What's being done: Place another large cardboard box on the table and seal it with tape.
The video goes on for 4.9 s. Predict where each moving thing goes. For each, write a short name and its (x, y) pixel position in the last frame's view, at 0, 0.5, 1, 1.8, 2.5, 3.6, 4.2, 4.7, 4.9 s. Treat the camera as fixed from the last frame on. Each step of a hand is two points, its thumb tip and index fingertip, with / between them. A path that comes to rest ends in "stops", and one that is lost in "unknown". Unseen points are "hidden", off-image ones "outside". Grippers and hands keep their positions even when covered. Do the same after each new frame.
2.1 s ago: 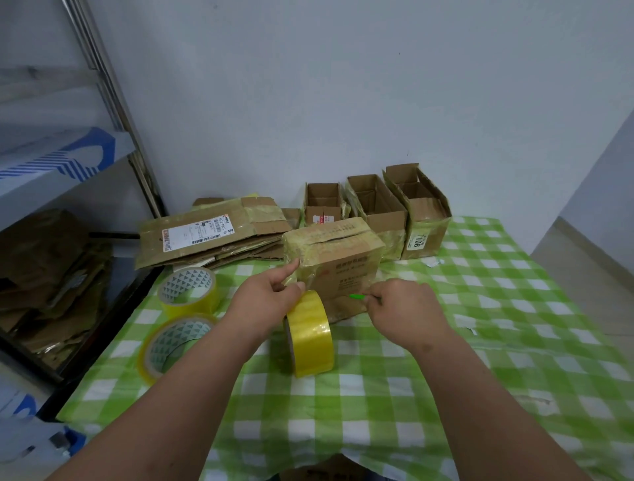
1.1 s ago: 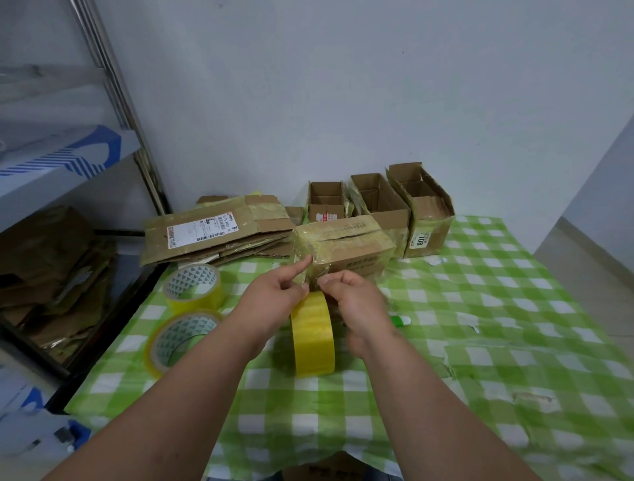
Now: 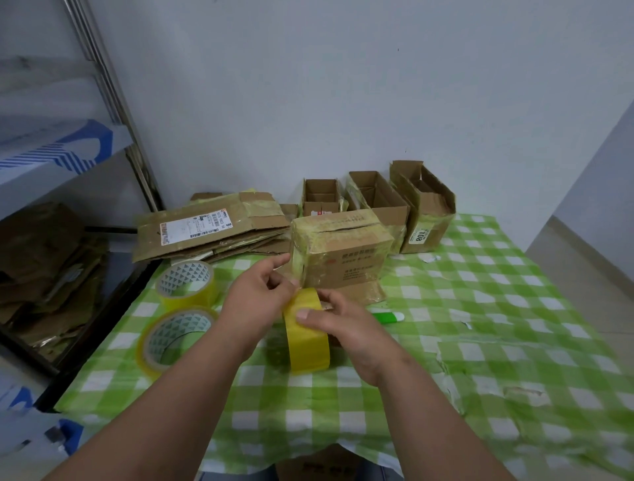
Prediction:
small brown taped cardboard box with shipping label: (341, 255) (341, 255) (341, 255) (341, 255) (341, 255) (342, 252) (340, 258) (335, 263) (331, 264)
roll of yellowish packing tape: (306, 331) (300, 315) (321, 312) (312, 325) (306, 328) (311, 343) stops
left hand: (294, 278)/(290, 252) (279, 266)/(273, 237) (283, 278)/(271, 260) (296, 286)/(298, 290) (278, 326)/(281, 330) (320, 260)/(309, 226) (308, 271)/(283, 226) (309, 249)/(302, 239) (298, 242)/(290, 243)
right hand: (292, 315)/(300, 296) (280, 326)/(311, 267) (306, 307)/(304, 267) (300, 304)/(297, 318) (288, 345)/(290, 300) (375, 253)/(383, 222) (371, 249)/(374, 241) (366, 244)/(379, 239) (366, 237)/(369, 227)

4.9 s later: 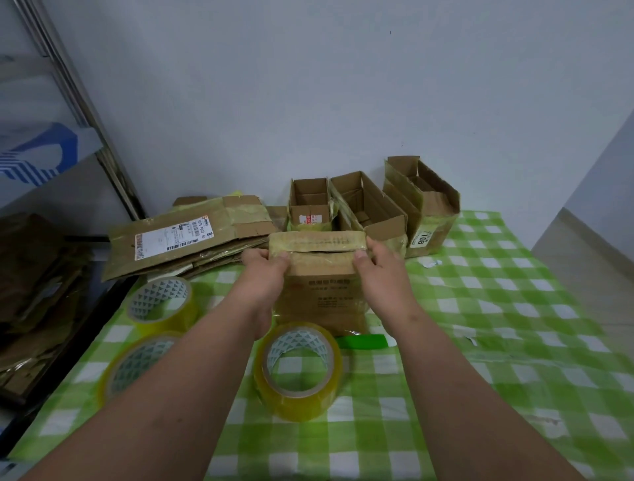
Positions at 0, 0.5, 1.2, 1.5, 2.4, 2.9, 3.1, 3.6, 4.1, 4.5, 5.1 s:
small brown taped cardboard box with shipping label: (320, 279) (318, 278) (319, 274) (314, 273) (298, 268) (299, 275) (299, 278) (290, 250) (278, 272) (282, 246) (383, 237)
left hand: (283, 254)/(275, 254) (291, 243)/(273, 233) (287, 240)/(283, 233) (283, 243)/(277, 237) (268, 247)/(251, 231) (260, 258)/(250, 244) (259, 265)/(257, 251) (243, 269)/(241, 237) (241, 279)/(237, 266) (229, 245)/(238, 238) (345, 227)/(303, 194)
right hand: (358, 247)/(362, 234) (342, 261)/(356, 234) (339, 256)/(346, 218) (335, 252)/(352, 220) (327, 261)/(350, 220) (325, 277)/(346, 238) (325, 284)/(345, 236) (338, 275)/(352, 243) (321, 302)/(328, 276) (312, 293)/(334, 263) (380, 294)/(427, 239)

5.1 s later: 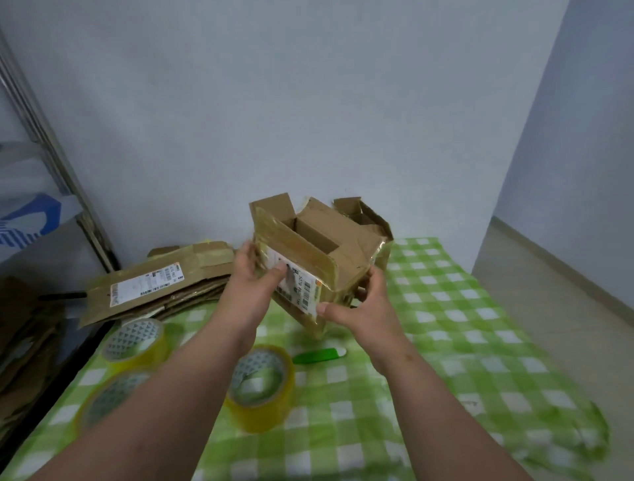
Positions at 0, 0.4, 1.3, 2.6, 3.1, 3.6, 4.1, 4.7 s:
small brown taped cardboard box with shipping label: (315, 263) (427, 249) (394, 242) (386, 246) stops
long brown "dezone" cardboard box: (160, 280) (160, 280) (160, 280) (160, 280) (167, 274) (159, 216) (151, 214) (139, 193)
left hand: (284, 257)/(253, 235) (352, 269)/(328, 250) (329, 287)/(326, 257) (166, 300)/(167, 283) (151, 288)/(165, 271) (118, 210)/(133, 195) (111, 213)/(125, 194) (78, 197)/(94, 174)
right hand: (315, 308)/(352, 261) (408, 283)/(455, 265) (370, 266)/(414, 254) (239, 304)/(240, 285) (217, 298)/(215, 283) (224, 281)/(224, 262) (202, 319)/(197, 289) (182, 325)/(186, 306)

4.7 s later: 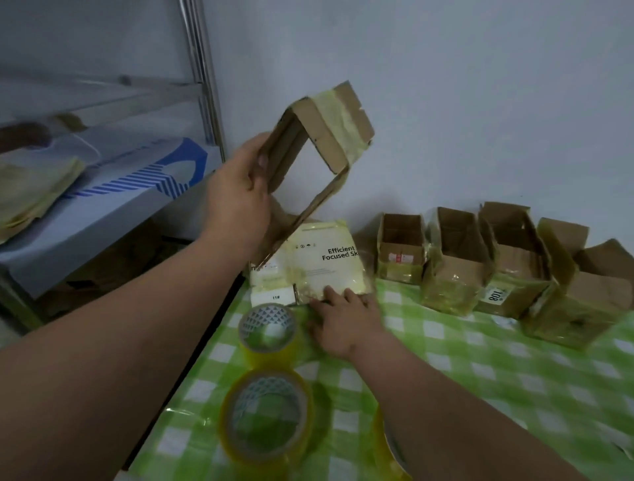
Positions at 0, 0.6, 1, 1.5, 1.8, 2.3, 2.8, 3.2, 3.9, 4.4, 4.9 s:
long brown "dezone" cardboard box: (307, 164) (343, 229) (382, 280) (421, 327) (437, 312) (436, 321) (441, 340) (428, 337) stops
left hand: (257, 161)/(277, 134) (310, 207)/(340, 172) (365, 249)/(411, 208) (371, 297)/(355, 294) (354, 261)/(354, 264) (358, 263)/(362, 279) (406, 293)/(373, 296) (368, 299)/(362, 315) (362, 306)/(365, 288) (365, 308)/(374, 283) (389, 324)/(374, 296)
right hand: (310, 320)/(310, 296) (425, 273)/(426, 255) (461, 273)/(478, 234) (579, 302)/(566, 274) (558, 313)/(547, 329) (546, 293)/(528, 301) (540, 319)/(505, 319) (503, 334)/(505, 331) (488, 330)/(484, 314) (500, 336)/(472, 308) (480, 334)/(467, 314)

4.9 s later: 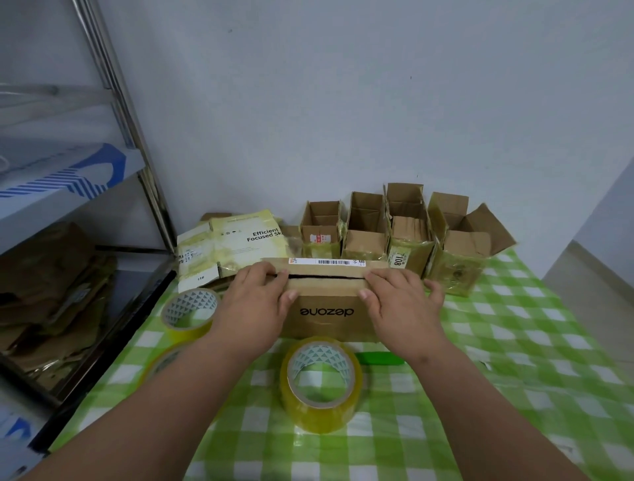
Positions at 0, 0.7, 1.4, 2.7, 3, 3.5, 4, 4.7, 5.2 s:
roll of yellowish packing tape: (321, 383) (321, 383) (318, 374) (346, 234) (382, 234) (377, 256) (374, 257) (363, 257) (363, 257)
left hand: (291, 287)/(285, 268) (280, 301)/(282, 270) (271, 320)/(288, 348) (227, 176)/(234, 180) (232, 201)/(237, 204) (241, 254)/(247, 257) (241, 269)/(247, 270) (255, 293)/(248, 297) (253, 286)/(254, 304)
right hand: (365, 285)/(362, 273) (334, 324)/(331, 318) (310, 389)/(323, 394) (348, 205)/(358, 221) (394, 203)/(390, 214) (372, 213)/(379, 234) (393, 222)/(374, 237) (379, 217)/(368, 240) (385, 216)/(367, 246)

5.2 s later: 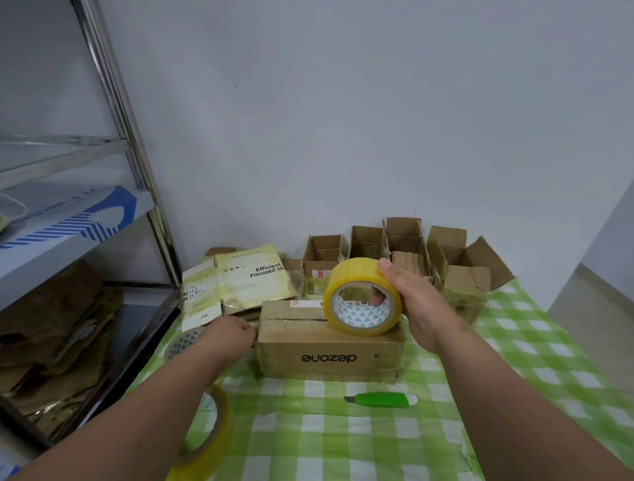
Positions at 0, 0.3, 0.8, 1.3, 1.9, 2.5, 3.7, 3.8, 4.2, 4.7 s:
roll of yellowish packing tape: (363, 297) (362, 297) (364, 310) (399, 331) (472, 335) (449, 349) (444, 462) (429, 471) (426, 467) (412, 437)
long brown "dezone" cardboard box: (330, 343) (330, 343) (340, 353) (344, 353) (353, 347) (355, 352) (310, 384) (310, 387) (312, 382) (328, 348)
left hand: (255, 326)/(256, 344) (273, 286)/(269, 268) (326, 355)/(294, 292) (322, 372)/(300, 300) (321, 374)/(296, 302) (322, 385)/(316, 316) (275, 317)/(255, 304) (276, 326)/(258, 309) (284, 327)/(256, 325) (305, 315)/(265, 275)
right hand: (382, 259)/(366, 285) (383, 259)/(365, 277) (387, 276)/(365, 287) (414, 295)/(407, 320) (450, 303)/(470, 315) (429, 322)/(434, 328) (456, 441)/(430, 414) (444, 445)/(420, 423) (448, 445)/(419, 414) (426, 412)/(415, 394)

